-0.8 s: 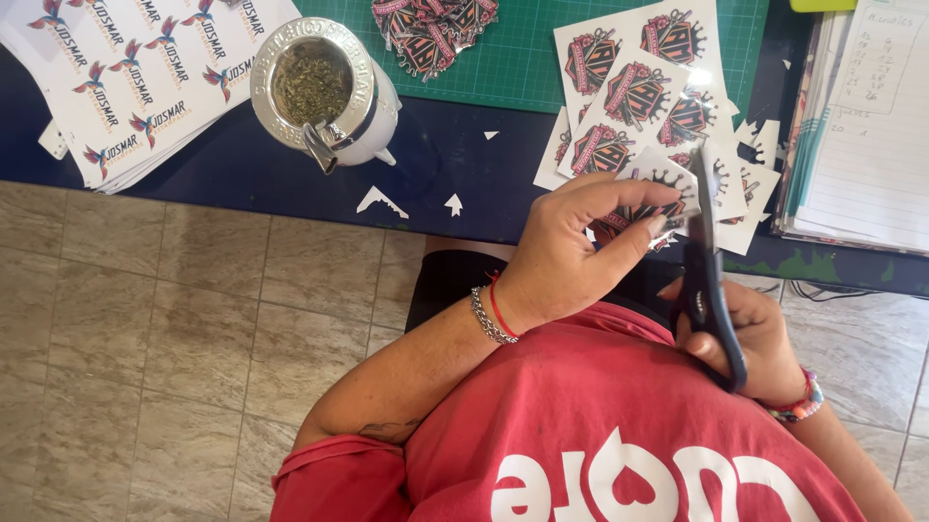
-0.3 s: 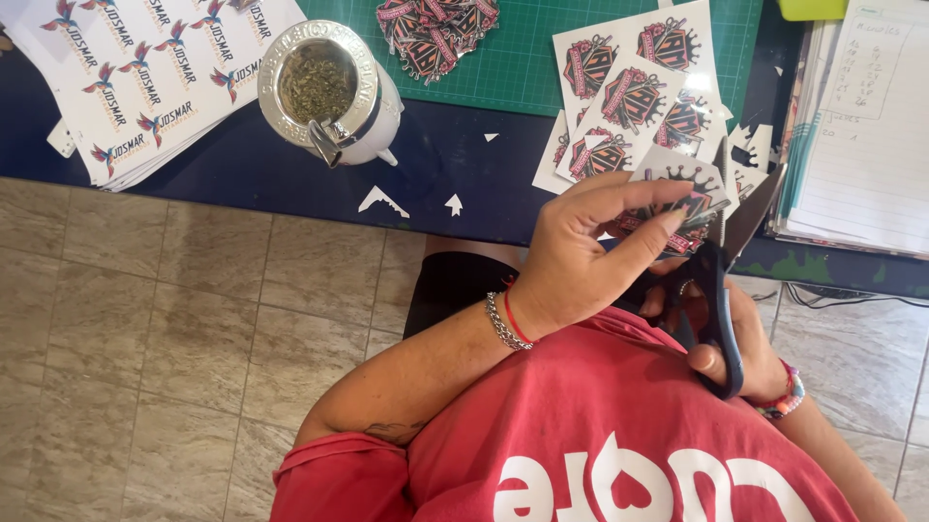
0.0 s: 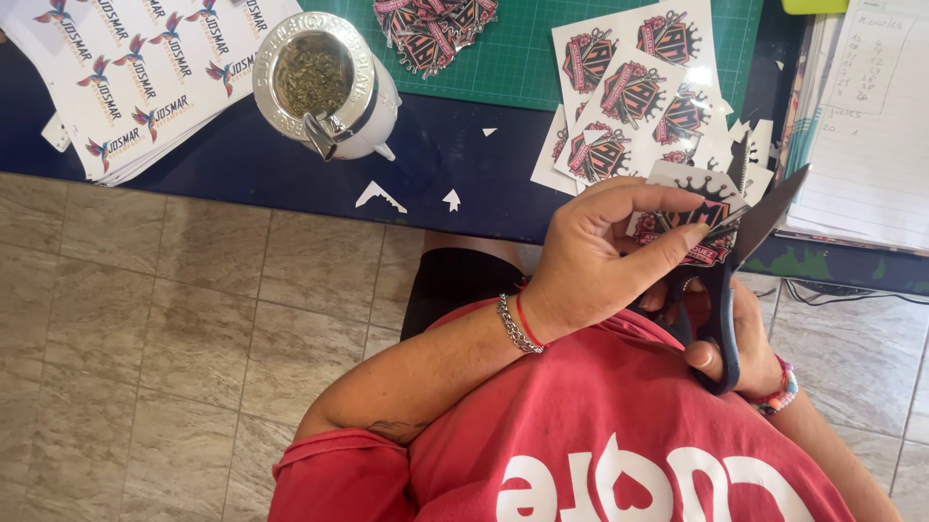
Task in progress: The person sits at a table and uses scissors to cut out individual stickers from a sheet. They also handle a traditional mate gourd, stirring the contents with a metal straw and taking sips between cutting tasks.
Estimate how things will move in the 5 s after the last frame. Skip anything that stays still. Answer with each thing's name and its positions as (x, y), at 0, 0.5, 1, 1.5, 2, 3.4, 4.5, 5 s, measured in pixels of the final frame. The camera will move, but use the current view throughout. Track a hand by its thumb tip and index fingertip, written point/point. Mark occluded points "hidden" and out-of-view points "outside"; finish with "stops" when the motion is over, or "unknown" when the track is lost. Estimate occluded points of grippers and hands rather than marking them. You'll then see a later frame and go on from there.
black-handled scissors: (723, 273) (723, 274) (736, 338) (763, 332) (727, 336) (735, 347) (741, 347) (730, 332)
sticker piece with pink crown logo: (694, 215) (690, 224) (612, 223) (622, 245) (631, 258) (637, 273) (640, 272) (655, 261)
left hand: (695, 230)/(695, 205) (702, 236)/(705, 201) (618, 224)/(648, 204) (630, 260)/(657, 208) (625, 287)/(654, 243) (628, 306)/(667, 259) (627, 312)/(664, 258) (649, 293)/(656, 206)
right hand: (698, 355)/(663, 287) (694, 355)/(670, 297) (797, 411)/(699, 356) (847, 415)/(735, 358) (785, 415)/(688, 352) (782, 420)/(694, 348) (788, 414)/(712, 356) (772, 409)/(682, 342)

